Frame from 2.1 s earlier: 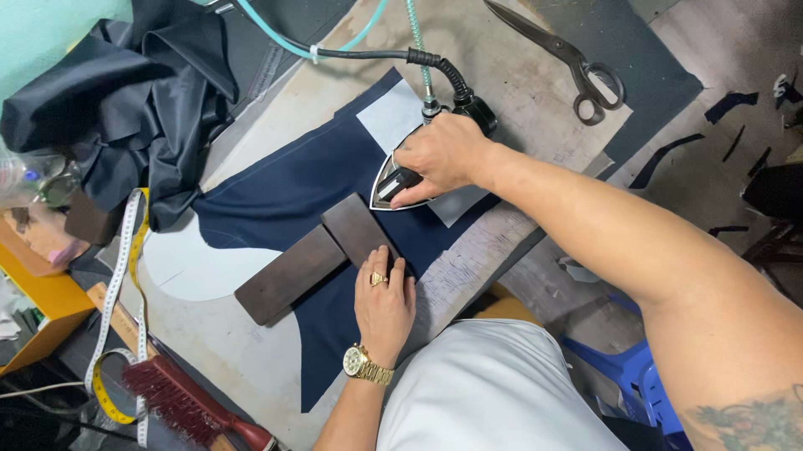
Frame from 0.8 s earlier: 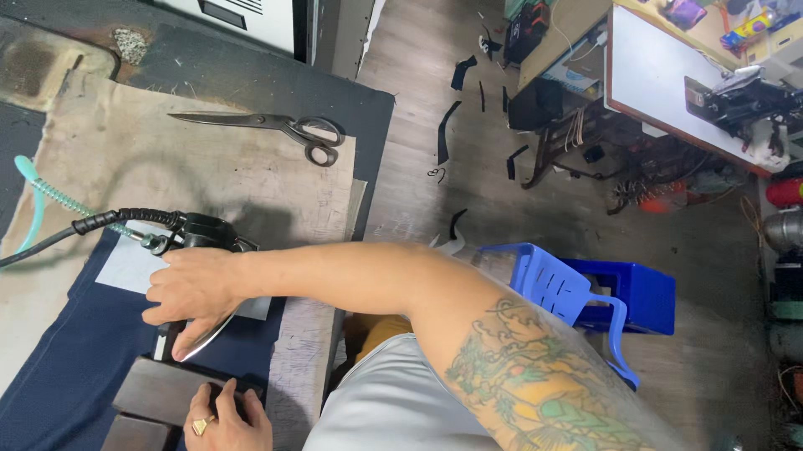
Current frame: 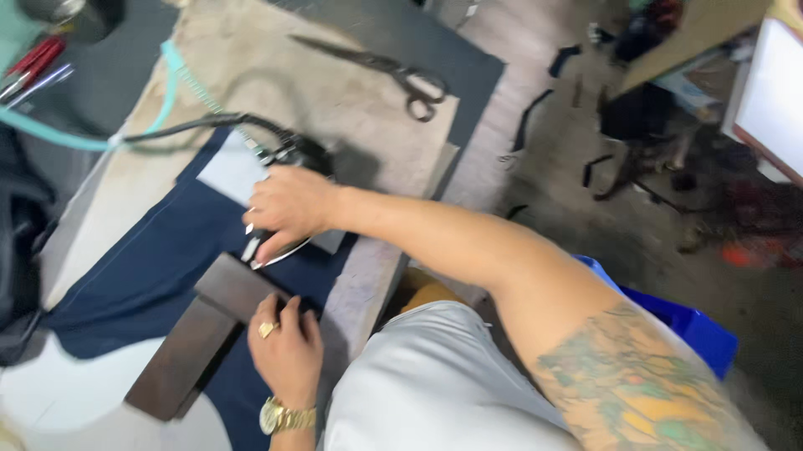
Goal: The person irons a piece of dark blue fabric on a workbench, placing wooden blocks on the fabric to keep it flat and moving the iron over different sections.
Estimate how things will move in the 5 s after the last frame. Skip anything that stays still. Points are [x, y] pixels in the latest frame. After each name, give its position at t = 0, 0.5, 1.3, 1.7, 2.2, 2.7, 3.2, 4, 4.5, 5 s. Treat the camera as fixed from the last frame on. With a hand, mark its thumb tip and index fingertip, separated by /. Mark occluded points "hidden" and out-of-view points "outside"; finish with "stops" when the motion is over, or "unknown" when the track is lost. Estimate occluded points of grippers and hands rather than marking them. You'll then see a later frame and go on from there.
steam iron with black handle: [289, 200] [292, 197] [291, 196] [290, 195] [291, 194] [293, 190] [294, 189] [339, 155] [397, 126] [392, 118]
dark wooden block: [245, 293] [232, 297] [231, 297] [231, 299] [235, 297] [236, 300] [248, 304] [275, 273] [292, 194] [285, 203]
left hand: [303, 311]/[296, 299] [301, 318]/[287, 305] [297, 319]/[287, 302] [300, 321]/[288, 303] [310, 320]/[290, 300] [311, 314]/[280, 301] [308, 318]/[278, 310] [298, 311]/[279, 295] [284, 250]/[279, 217] [222, 351]/[188, 330]
right hand: [259, 266]/[265, 219] [242, 267]/[268, 222] [235, 265]/[270, 219] [240, 266]/[271, 217] [241, 265]/[271, 216] [243, 261]/[274, 212] [243, 256]/[272, 211] [284, 203]/[320, 167] [330, 128]/[376, 127] [326, 90]/[380, 107]

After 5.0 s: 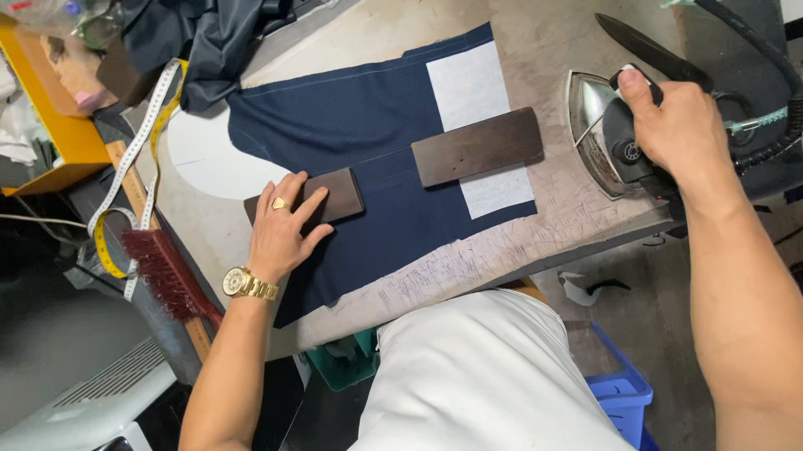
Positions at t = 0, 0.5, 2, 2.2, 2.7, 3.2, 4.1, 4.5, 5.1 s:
steam iron with black handle: [634, 138] [640, 122] hidden [608, 55] stops
dark wooden block: [305, 200] [362, 182] [358, 180] [358, 180] [358, 180] [355, 177] [355, 179] [353, 175] [356, 181]
left hand: [335, 225]/[326, 189] [386, 202]/[386, 171] [300, 282]/[281, 266] [330, 274]/[313, 255] [344, 260]/[331, 239] [389, 197]/[381, 172] [394, 244]/[395, 226] [373, 189]/[367, 169] [384, 186]/[374, 163]

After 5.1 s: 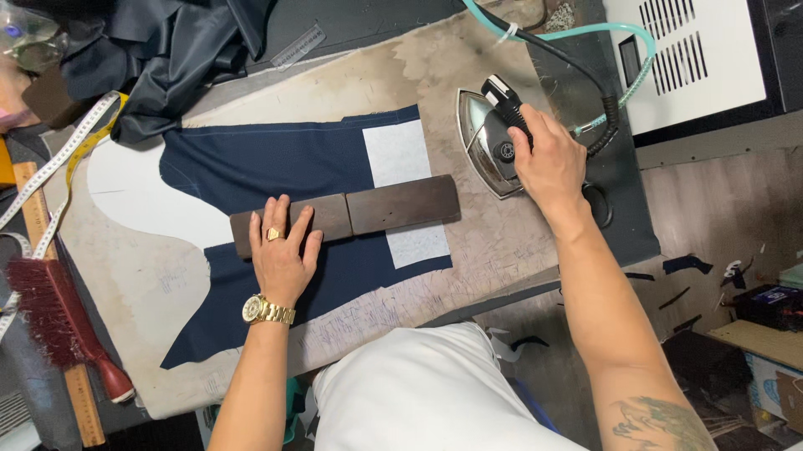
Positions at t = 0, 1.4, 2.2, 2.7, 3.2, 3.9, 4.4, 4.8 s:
steam iron with black handle: [506, 140] [525, 99] stops
dark wooden block: [403, 204] [403, 204] [403, 203] [402, 202] [487, 209] [537, 217] stops
dark wooden block: [291, 224] [289, 221] [292, 223] [204, 248] [381, 222] [385, 216] [126, 267] [117, 280]
dark blue fabric piece with white patches: [295, 200] [295, 200] [295, 200] [295, 200] [295, 200] [295, 200] [295, 200] [294, 223]
large tailor's scissors: [596, 200] [605, 182] [604, 189] stops
left hand: [317, 231]/[309, 209] [318, 229]/[310, 208] [323, 239]/[309, 208] [238, 267]/[221, 234] [401, 244]/[399, 211] [405, 240]/[406, 208] [163, 271]/[126, 251] [256, 280]/[241, 257]
right hand: [514, 128]/[523, 106] [589, 215]/[595, 207] [370, 232]/[376, 195] [372, 236]/[379, 197] [451, 227]/[470, 195] [502, 221]/[535, 202] [507, 215]/[537, 197] [371, 248]/[386, 216]

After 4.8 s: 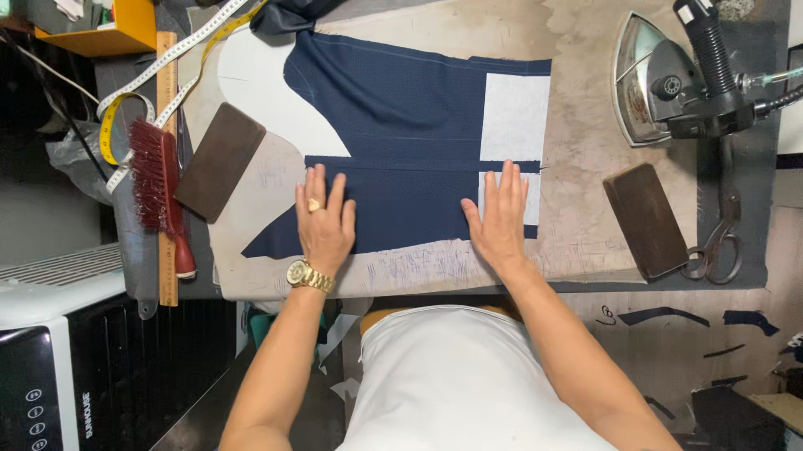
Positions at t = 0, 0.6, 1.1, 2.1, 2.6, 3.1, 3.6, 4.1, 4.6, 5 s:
steam iron with black handle: [678, 83] [678, 83] [678, 83] [678, 83] [678, 83] [678, 83] [678, 83] [678, 83] [678, 83] [704, 117]
dark wooden block: [646, 220] [646, 220] [646, 220] [646, 220] [646, 220] [646, 220] [646, 220] [571, 167] [564, 158] [564, 158]
dark blue fabric piece with white patches: [395, 157] [417, 162] [414, 167] [427, 168] [428, 170] [422, 169] [412, 162] [422, 163] stops
left hand: [350, 200]/[344, 174] [386, 254]/[373, 222] [378, 115]/[369, 92] [388, 119]/[383, 89] [385, 182]/[376, 149] [359, 196]/[347, 167] [533, 122]/[544, 111] [353, 165]/[362, 152] [322, 244]/[320, 230] [332, 261]/[327, 247]
right hand: [465, 200]/[488, 172] [499, 225]/[524, 195] [449, 128]/[463, 107] [490, 138]/[498, 115] [493, 183]/[510, 158] [533, 197]/[550, 176] [528, 235]/[541, 225] [552, 191]/[562, 165] [697, 114]/[703, 79] [709, 89]/[714, 86]

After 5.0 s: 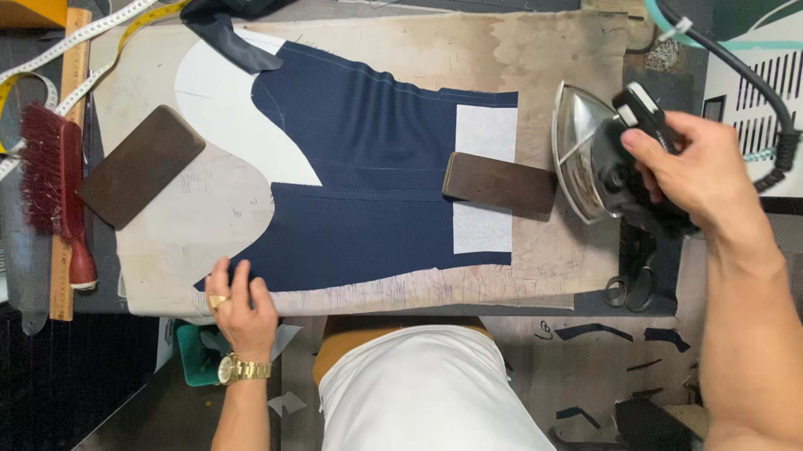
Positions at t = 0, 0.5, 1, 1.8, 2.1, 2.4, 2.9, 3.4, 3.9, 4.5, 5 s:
steam iron with black handle: [621, 160] [457, 245] [505, 258] [473, 286] [499, 308] [436, 256] [399, 266] [382, 262] [278, 248] [204, 274] [223, 319]
dark wooden block: [141, 167] [141, 167] [150, 160] [142, 171] [157, 203] [159, 203] [160, 197] [204, 141] [171, 140] [174, 139] [191, 134]
left hand: [254, 277]/[249, 262] [172, 203]/[162, 182] [151, 178]/[132, 157] [170, 197]/[133, 164] [183, 223]/[144, 200] [180, 218]/[145, 201] [185, 216]/[143, 197] [230, 187]/[224, 162] [219, 310]/[232, 298] [144, 159]/[147, 139] [214, 169]/[205, 125]
right hand: [623, 136]/[628, 134] [421, 267]/[461, 250] [477, 268]/[519, 267] [439, 313]/[472, 288] [466, 330]/[497, 313] [399, 267]/[443, 260] [360, 299]/[393, 281] [338, 265]/[377, 262] [248, 249]/[292, 247] [166, 276]/[219, 276] [174, 344]/[225, 334]

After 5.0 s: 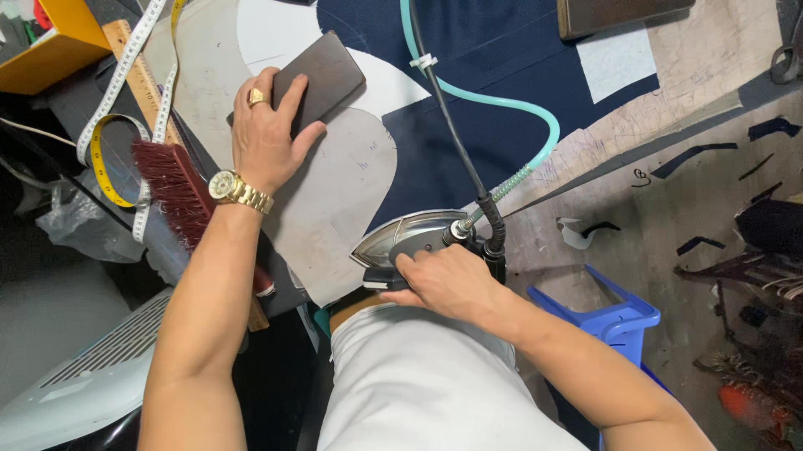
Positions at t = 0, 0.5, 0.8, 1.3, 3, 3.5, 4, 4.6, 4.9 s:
steam iron with black handle: [427, 253] [578, 241] [613, 134] outside outside stops
dark wooden block: [299, 91] [421, 222] [425, 208] [523, 144] [234, 193] stops
dark blue fabric piece with white patches: [474, 75] [474, 75] [474, 75] [474, 75] outside outside [467, 59] [459, 78] [438, 86]
left hand: [327, 125]/[304, 77] [429, 241]/[436, 211] [444, 224]/[434, 195] [537, 167]/[529, 133] [357, 153]/[339, 154] outside [380, 200]/[326, 200] [373, 87]/[359, 66] [359, 115]/[321, 96]
right hand: [384, 298]/[420, 273] [552, 257]/[583, 244] [610, 151]/[630, 136] outside unknown

